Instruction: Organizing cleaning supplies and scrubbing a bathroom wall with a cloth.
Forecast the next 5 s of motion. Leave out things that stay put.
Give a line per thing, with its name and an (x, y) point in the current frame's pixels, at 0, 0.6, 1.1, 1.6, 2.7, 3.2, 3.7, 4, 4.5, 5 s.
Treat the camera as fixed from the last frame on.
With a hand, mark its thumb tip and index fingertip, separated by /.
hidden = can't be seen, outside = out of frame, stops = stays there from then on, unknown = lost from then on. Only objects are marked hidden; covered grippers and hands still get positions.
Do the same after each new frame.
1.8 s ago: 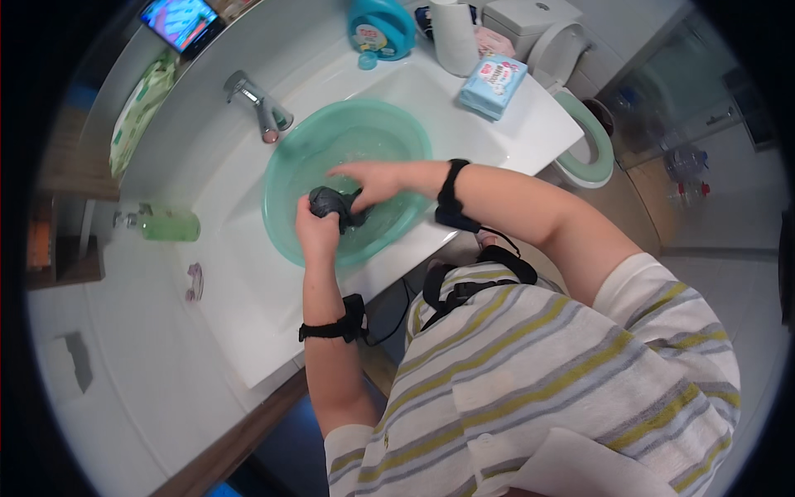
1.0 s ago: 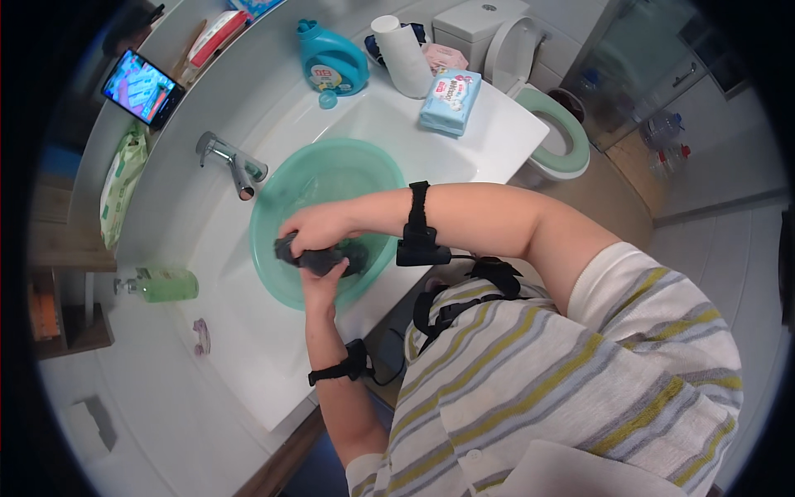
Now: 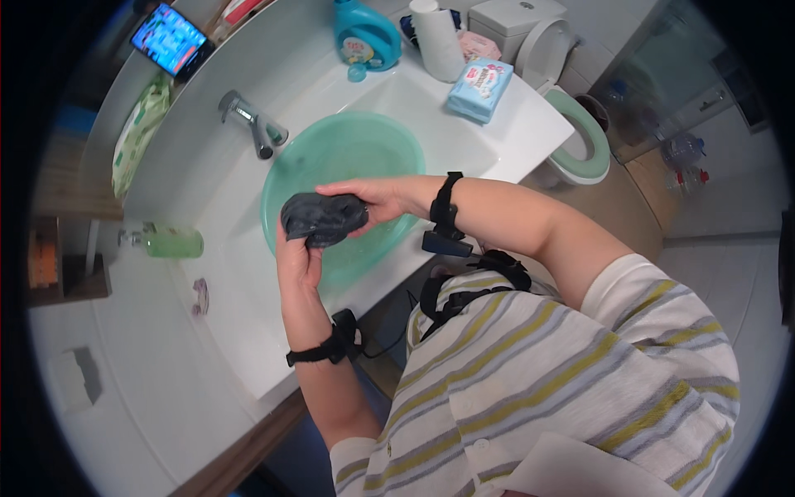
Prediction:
dark grey cloth: (323, 217) (325, 223) (326, 205) (327, 211) (334, 199) (339, 203) (327, 191) (331, 199) (322, 202) (315, 193)
left hand: (310, 215)/(302, 198) (304, 210)/(311, 211) (333, 241)/(287, 192) (323, 218)/(314, 191) (313, 207)/(303, 178) (317, 208)/(319, 186) (324, 216)/(308, 176) (301, 204)/(304, 171) (301, 203)/(301, 193) (287, 198)/(288, 176)
right hand: (318, 187)/(317, 210) (347, 242)/(312, 199) (326, 203)/(332, 211) (344, 242)/(333, 219) (315, 170)/(311, 195) (335, 227)/(323, 205) (332, 212)/(336, 195) (318, 194)/(323, 219) (325, 234)/(329, 209) (331, 234)/(316, 196)

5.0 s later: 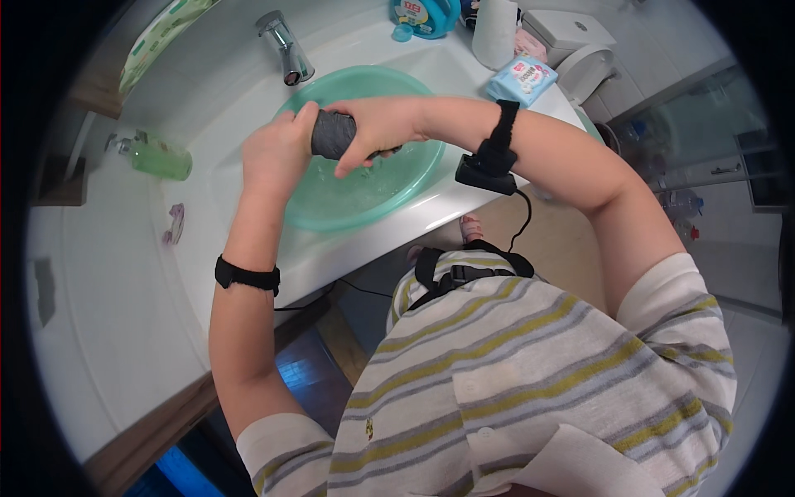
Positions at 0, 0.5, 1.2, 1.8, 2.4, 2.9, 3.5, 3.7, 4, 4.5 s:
dark grey cloth: (333, 134) (364, 140) (307, 148) (276, 187) (192, 298) (195, 292) stops
light blue tissue pack: (522, 82) (522, 82) (522, 82) (522, 82) (522, 82) (509, 87) (522, 108) (545, 121) (570, 116) (523, 134)
left hand: (299, 134)/(307, 110) (338, 138)/(340, 130) (294, 140)/(301, 136) (236, 172)/(261, 150) (178, 296)/(167, 322) (389, 166)/(353, 132) (510, 133)/(484, 86) (534, 138)/(520, 85) (549, 144)/(529, 94) (557, 136)/(522, 91)
right hand: (342, 179)/(331, 139) (370, 167)/(351, 112) (323, 177)/(321, 134) (300, 204)/(260, 185) (477, 131)/(467, 114) (533, 96)/(543, 67) (556, 126)/(549, 86) (567, 146)/(562, 99) (584, 143)/(588, 115) (534, 139)/(537, 142)

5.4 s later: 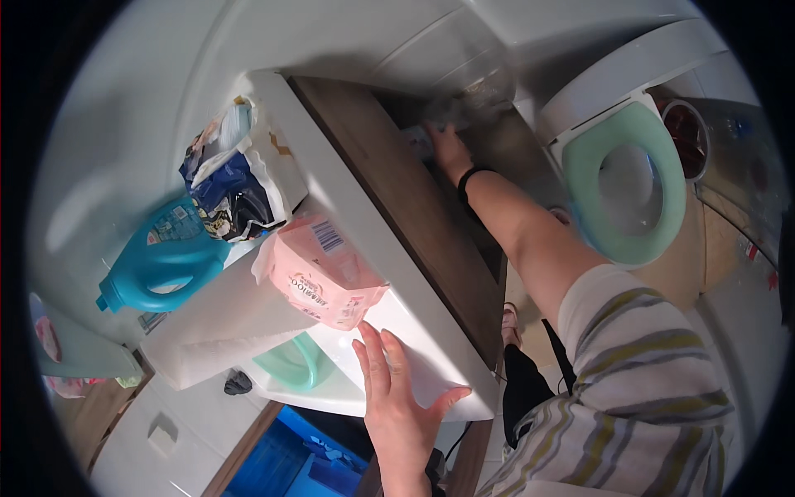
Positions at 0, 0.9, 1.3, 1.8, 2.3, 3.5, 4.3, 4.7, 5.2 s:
pale pink wipes pack: (320, 273) (315, 246) (385, 201) (480, 201) (437, 184) hidden (433, 171) stops
navy and white plastic pack: (240, 174) (240, 174) (240, 174) (240, 174) (240, 174) (229, 182) (512, 193) (460, 190) (460, 173)
left hand: (463, 392)/(386, 327) (457, 349)/(380, 290) (498, 326)/(431, 251) (449, 316)/(422, 251) (475, 320)/(434, 270) (453, 286)/(392, 212) (428, 314)/(405, 270) (437, 345)/(418, 304) (432, 326)/(425, 283)
right hand: (435, 144)/(425, 121) (359, 296)/(326, 227) (411, 243)/(404, 167) (489, 218)/(496, 192) (454, 191)/(443, 179) (282, 183)/(229, 109) (538, 214)/(536, 195) (475, 209)/(463, 190) (484, 199)/(483, 172)

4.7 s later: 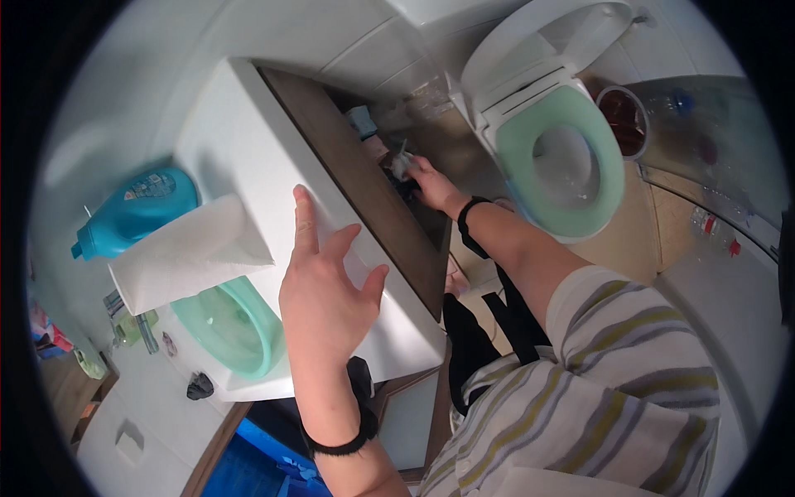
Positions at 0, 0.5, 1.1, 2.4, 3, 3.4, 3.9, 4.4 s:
bright blue pad pack: hidden hidden hidden hidden (84, 389) (176, 396) (206, 394) (169, 395)
left hand: (373, 274)/(353, 234) (369, 261)/(360, 216) (383, 243)/(368, 192) (282, 382)/(266, 365) (215, 408)/(179, 380) (180, 418)/(163, 394) (208, 415)/(197, 397) (176, 414)/(162, 393)
right hand: (417, 192)/(405, 174) (426, 183)/(424, 159) (499, 188)/(491, 175) unknown

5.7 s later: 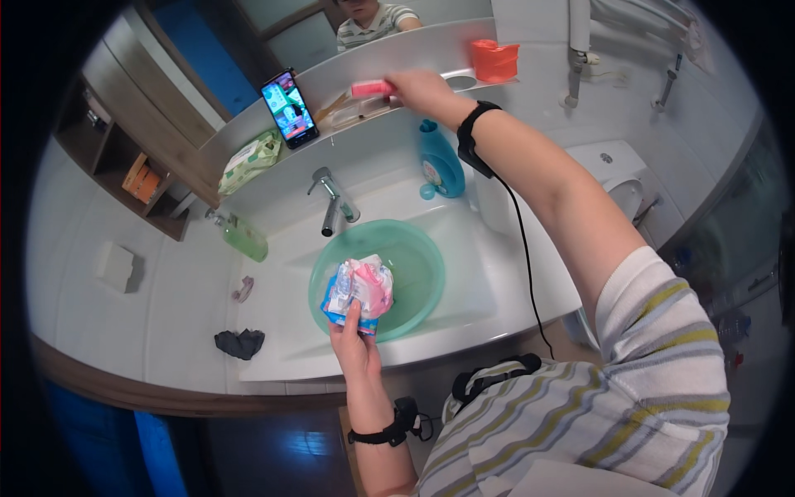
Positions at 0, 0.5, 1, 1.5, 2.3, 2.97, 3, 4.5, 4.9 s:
bright blue pad pack: (348, 306) (339, 279) (349, 289) (359, 300) (358, 290) (584, 272) (594, 268) (535, 315) (520, 316)
pink and white crinkled pack: (363, 286) (335, 268) (341, 284) (348, 300) (366, 277) (591, 282) (602, 283) hidden hidden
red, white and green pack: (371, 89) (362, 230) (366, 270) (323, 332) (341, 308) (577, 302) (589, 301) (530, 299) (518, 295)
gold twin packet: (375, 107) (375, 107) (375, 107) (384, 131) (397, 167) (617, 274) (626, 275) hidden hidden
left hand: (355, 303)/(342, 291) (344, 269)/(333, 264) (353, 293)/(341, 269) (310, 336)/(324, 305) (323, 310)/(337, 285) (557, 299)/(554, 281) (571, 299)/(565, 281) (516, 307)/(516, 307) (508, 308)/(510, 323)
right hand: (396, 95)/(393, 88) (388, 211)/(377, 218) (387, 261)/(384, 257) (341, 146)/(345, 127) (433, 164)/(423, 164) (611, 298)/(606, 279) (618, 299)/(613, 279) (519, 304)/(515, 304) (510, 304)/(505, 295)

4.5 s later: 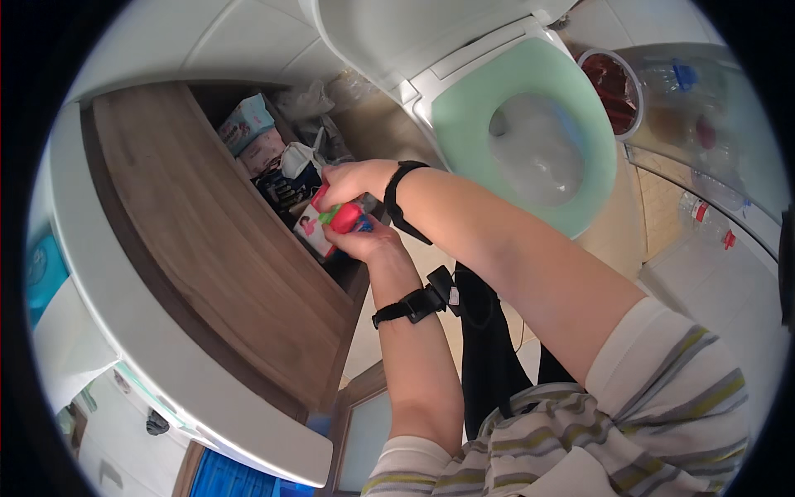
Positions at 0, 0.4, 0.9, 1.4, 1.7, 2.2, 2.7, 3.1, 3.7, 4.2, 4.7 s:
bright blue pad pack: (361, 225) (342, 224) (352, 224) (345, 223) (335, 235) (335, 235) hidden hidden hidden hidden hidden
pink and white crinkled pack: hidden hidden (331, 214) (321, 214) (314, 214) hidden hidden hidden hidden hidden hidden
red, white and green pack: (325, 224) (307, 211) (311, 215) (302, 218) (308, 226) (308, 226) hidden hidden hidden hidden hidden
left hand: (319, 227)/(332, 206) (312, 224)/(340, 224) (316, 224)/(309, 237) (307, 224)/(310, 223) (336, 217)/(320, 216) (422, 385)/(411, 357) (297, 436)/(283, 417) (238, 436)/(224, 423) (204, 432)/(192, 421) (173, 378)/(162, 363) (179, 357)/(171, 333)
right hand: (325, 216)/(332, 196) (317, 209)/(313, 180) (332, 221)/(307, 199) (336, 195)/(335, 210) (360, 189)/(359, 201) (458, 252)/(440, 260) (482, 404)/(464, 365) outside/(239, 473) (162, 447)/(163, 422) (171, 362)/(153, 336) (167, 319)/(155, 276)

